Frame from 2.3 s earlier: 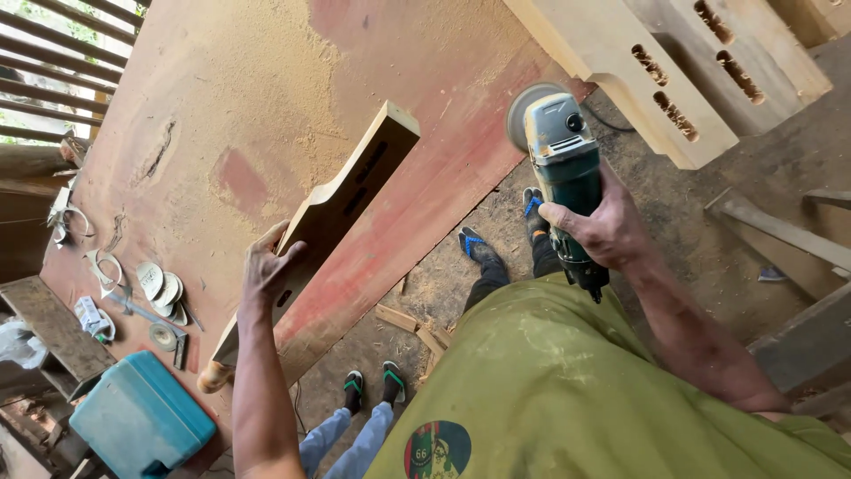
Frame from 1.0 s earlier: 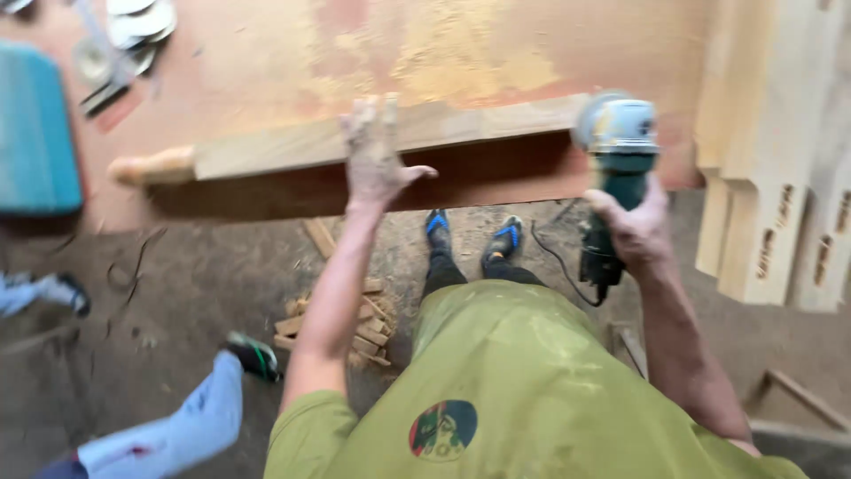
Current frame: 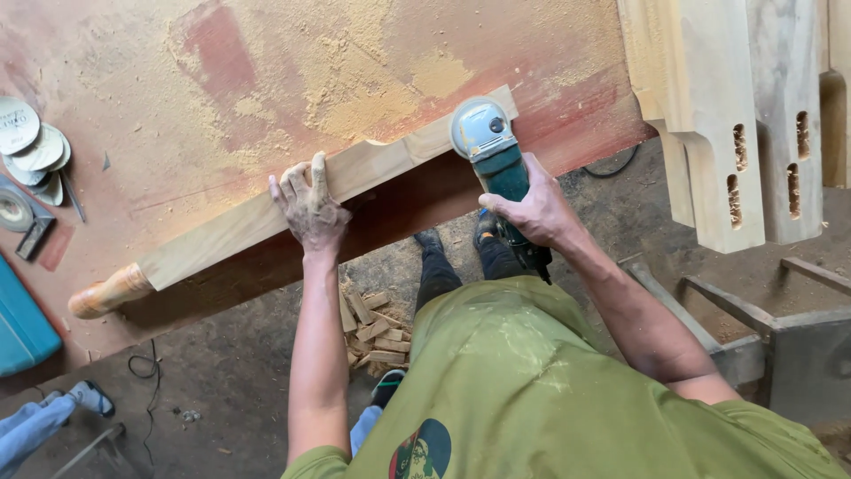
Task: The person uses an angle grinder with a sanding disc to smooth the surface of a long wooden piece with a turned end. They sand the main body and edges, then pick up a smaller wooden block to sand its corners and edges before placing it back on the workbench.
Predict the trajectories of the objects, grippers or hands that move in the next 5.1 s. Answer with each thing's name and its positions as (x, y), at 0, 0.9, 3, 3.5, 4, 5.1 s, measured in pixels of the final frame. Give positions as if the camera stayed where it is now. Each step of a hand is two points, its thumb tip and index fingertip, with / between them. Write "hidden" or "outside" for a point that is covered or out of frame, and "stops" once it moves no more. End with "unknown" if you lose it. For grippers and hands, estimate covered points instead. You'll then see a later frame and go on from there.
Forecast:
angle grinder with sanding disc: (497, 170) (590, 140) (505, 87) (468, 108) (516, 113) (516, 113)
mortised wooden post with turned end: (312, 197) (334, 205) hidden hidden (568, 301) outside
left hand: (320, 186)/(321, 154) (563, 260)/(547, 216) unknown
right hand: (481, 196)/(502, 168) (547, 152)/(568, 132) (480, 113)/(509, 84) (458, 122)/(475, 106) (607, 341)/(618, 292) outside

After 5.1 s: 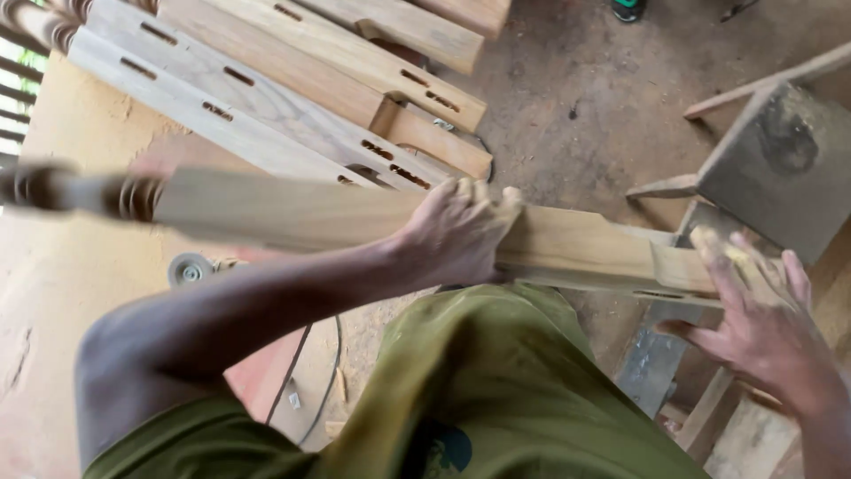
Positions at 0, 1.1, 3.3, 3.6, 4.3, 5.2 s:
mortised wooden post with turned end: (366, 224) (278, 83) (282, 126) stops
notched wooden post with turned end: hidden hidden (339, 52) (317, 43) outside (211, 449)
left hand: (503, 252)/(506, 189) (297, 142)/(320, 73) unknown
right hand: (667, 335)/(702, 234) (448, 195)/(443, 150) (453, 44)/(429, 117) (439, 30)/(419, 116) (470, 19)/(438, 70) (392, 349)/(343, 309)

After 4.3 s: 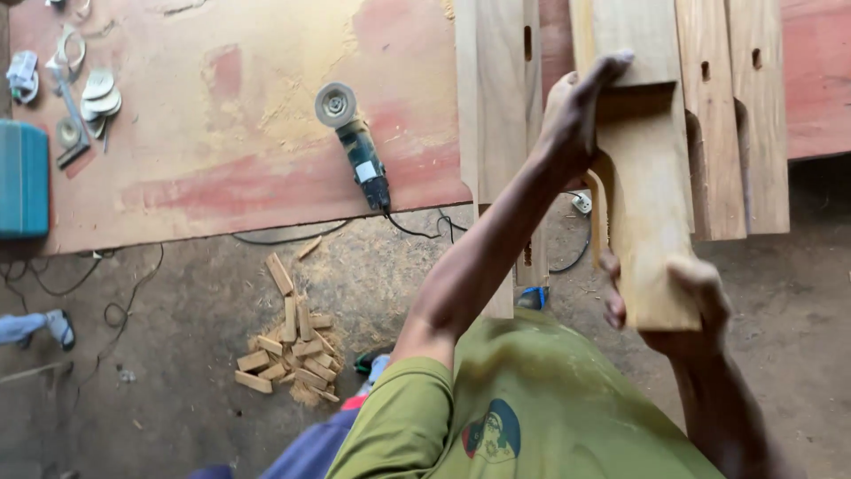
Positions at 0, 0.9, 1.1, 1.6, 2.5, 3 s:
mortised wooden post with turned end: (503, 93) (503, 93) (503, 93) (503, 93) (480, 34) (530, 2)
notched wooden post with turned end: (636, 93) (216, 213) (193, 222) (146, 188) hidden hidden
stack of pale mortised wooden posts: (532, 93) (532, 93) (532, 93) (532, 93) (473, 90) (507, 51)
left hand: (622, 60)/(627, 55) (178, 194)/(197, 188) (164, 211)/(189, 201) (191, 176)/(145, 173) (462, 7)/(465, 14) outside
right hand: (679, 268)/(620, 250) (372, 313)/(378, 250) (316, 264)/(319, 224) (309, 204)/(298, 176) (504, 267)/(499, 246) (543, 246)/(534, 230)

